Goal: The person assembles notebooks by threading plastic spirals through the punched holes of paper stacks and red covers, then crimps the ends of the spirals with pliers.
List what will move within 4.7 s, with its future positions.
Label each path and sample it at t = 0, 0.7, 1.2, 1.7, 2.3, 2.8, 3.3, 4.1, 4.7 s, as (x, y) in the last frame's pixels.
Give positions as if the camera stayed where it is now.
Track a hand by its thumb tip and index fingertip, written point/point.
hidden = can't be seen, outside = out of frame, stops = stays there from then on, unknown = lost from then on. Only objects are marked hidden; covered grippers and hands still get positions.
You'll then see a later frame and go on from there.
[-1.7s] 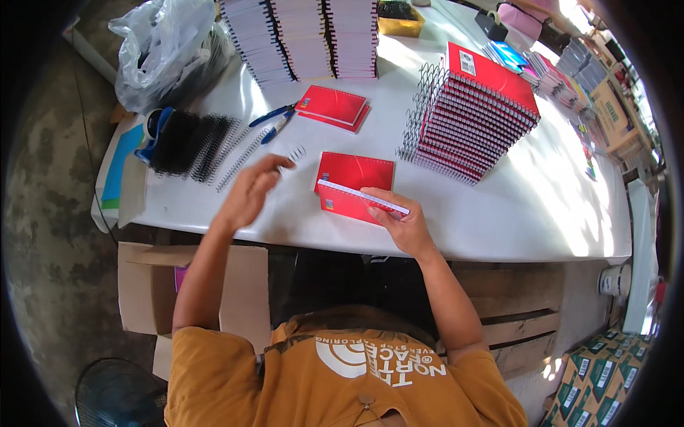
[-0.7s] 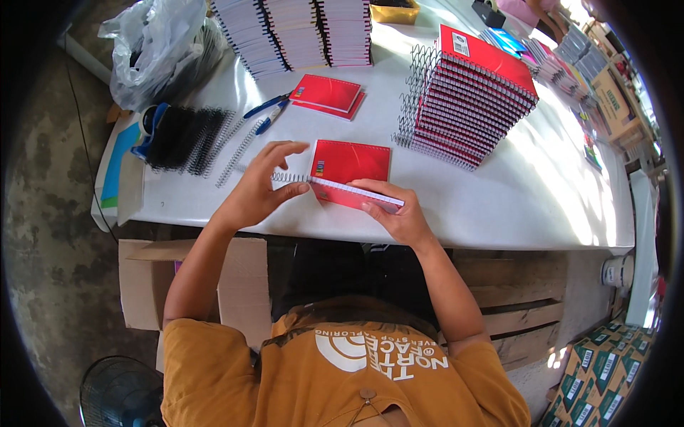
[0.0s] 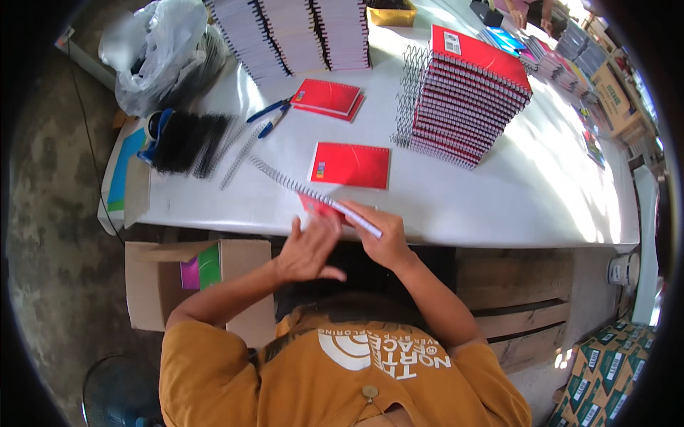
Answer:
red notebook: (336, 212) (338, 218) (306, 234) (314, 227) (339, 215) (336, 224) (324, 208) (320, 219) (337, 201)
black spiral coil: (289, 184) (270, 199) (258, 211) (255, 192) (279, 182) (269, 189) (270, 183) (271, 192) (296, 178)
left hand: (341, 275)/(328, 220) (364, 239)/(330, 176) (348, 131)/(328, 89) (347, 119)/(336, 77) (360, 241)/(326, 171) (350, 176)/(326, 130) (365, 102)/(313, 57) (358, 193)/(339, 145) (345, 188)/(347, 175)
right hand: (353, 225)/(340, 203) (347, 224)/(331, 197) (308, 241)/(299, 230) (322, 225)/(311, 213) (334, 228)/(324, 201) (329, 225)/(325, 217) (335, 213)/(326, 194) (330, 225)/(328, 220) (334, 195)/(328, 184)

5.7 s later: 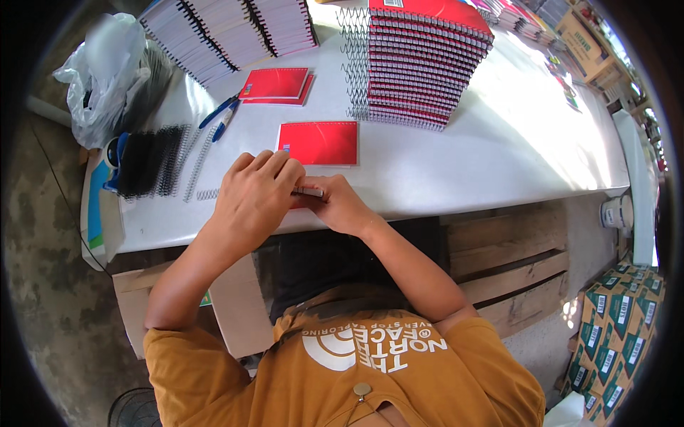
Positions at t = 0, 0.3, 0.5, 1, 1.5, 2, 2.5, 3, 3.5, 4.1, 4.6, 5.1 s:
red notebook: (300, 199) (306, 196) (268, 204) (300, 198) (301, 194) (301, 196) outside outside (429, 3) stops
red notebook: (318, 143) (318, 143) (318, 143) (318, 143) (318, 143) (318, 143) (318, 143) (318, 143) (367, 219) (305, 165) (307, 157) (309, 159)
black spiral coil: (251, 192) (238, 187) (257, 191) (258, 194) (259, 192) (261, 200) hidden outside stops
black spiral coil: (199, 165) (199, 165) (199, 165) (199, 165) (199, 165) (199, 165) (199, 165) (199, 165) (199, 165) (193, 166) (254, 192) (242, 188)
left hand: (296, 202)/(295, 182) (329, 199)/(310, 139) (338, 269)/(313, 213) (300, 200)/(299, 187) (302, 196)/(303, 180) (305, 200)/(304, 187) outside outside (344, 229)/(360, 186) (212, 148)/(202, 136) (271, 167)/(275, 159) (261, 143)/(262, 176)
right hand: (297, 200)/(287, 190) (302, 207)/(290, 190) (299, 199)/(286, 185) (297, 203)/(288, 196) (298, 205)/(290, 198) (299, 209)/(289, 197) (547, 17)/outside (486, 10)/(476, 9) (389, 225)/(367, 242) (333, 167)/(323, 154) (331, 161)/(322, 144) (332, 166)/(322, 150)

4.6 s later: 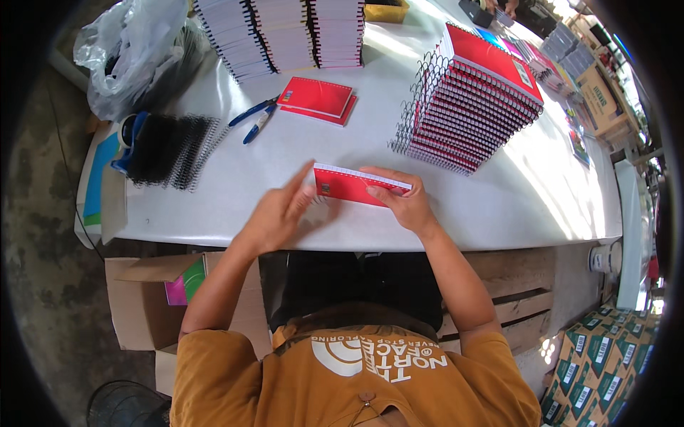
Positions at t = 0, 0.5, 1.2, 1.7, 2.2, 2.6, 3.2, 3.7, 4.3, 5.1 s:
red notebook: (359, 186) (357, 187) (350, 193) (335, 224) (334, 237) (339, 214) (332, 225) (340, 213) (343, 212) (348, 217)
black spiral coil: (294, 208) (282, 201) (300, 172) (269, 180) (277, 210) (266, 198) (278, 198) (291, 207) (290, 197) (289, 197)
left hand: (310, 184)/(310, 174) (301, 157)/(295, 190) (315, 176)/(311, 128) (335, 266)/(304, 206) (303, 161)/(266, 116) (308, 150)/(302, 155) (329, 261)/(289, 200) (312, 209)/(307, 189) (314, 193)/(311, 180) (315, 209)/(320, 198)
right hand: (369, 188)/(362, 169) (367, 193)/(360, 175) (363, 197)/(355, 180) (346, 228)/(339, 208) (347, 237)/(332, 221) (344, 222)/(337, 200) (342, 229)/(334, 210) (352, 213)/(344, 197) (349, 213)/(341, 196) (350, 218)/(341, 202)

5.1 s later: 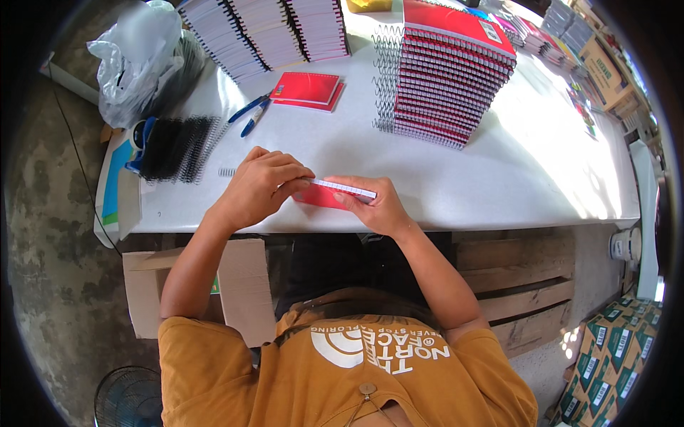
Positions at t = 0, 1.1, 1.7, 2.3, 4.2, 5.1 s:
red notebook: (332, 194) (307, 202) (305, 195) (311, 192) (410, 289) (409, 292)
black spiral coil: (267, 175) (267, 182) (283, 179) hidden (424, 284) (415, 281)
left hand: (302, 189)/(306, 179) (340, 271)/(330, 211) (347, 267)/(329, 203) (307, 130)/(290, 88) (405, 285)/(404, 277) (405, 281)/(408, 276)
right hand: (338, 197)/(327, 182) (323, 213)/(316, 188) (326, 211)/(325, 165) (298, 225)/(302, 220) (419, 290)/(421, 273) (414, 292)/(417, 281)

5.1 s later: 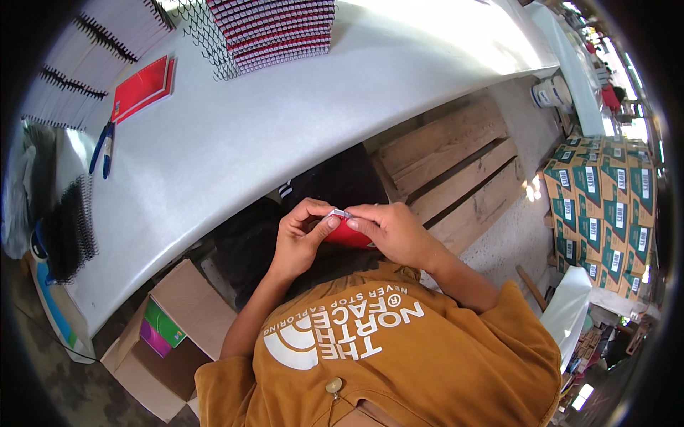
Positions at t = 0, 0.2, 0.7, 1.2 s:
red notebook: (346, 231) (352, 229) (339, 232) (328, 233)
black spiral coil: (346, 215) (358, 225) (345, 213) (337, 218)
left hand: (335, 220)/(336, 214) (345, 232)/(346, 224) (325, 219)/(324, 211) (308, 227)/(306, 221)
right hand: (351, 228)/(348, 213) (342, 235)/(346, 223) (347, 221)/(344, 207) (329, 226)/(330, 215)

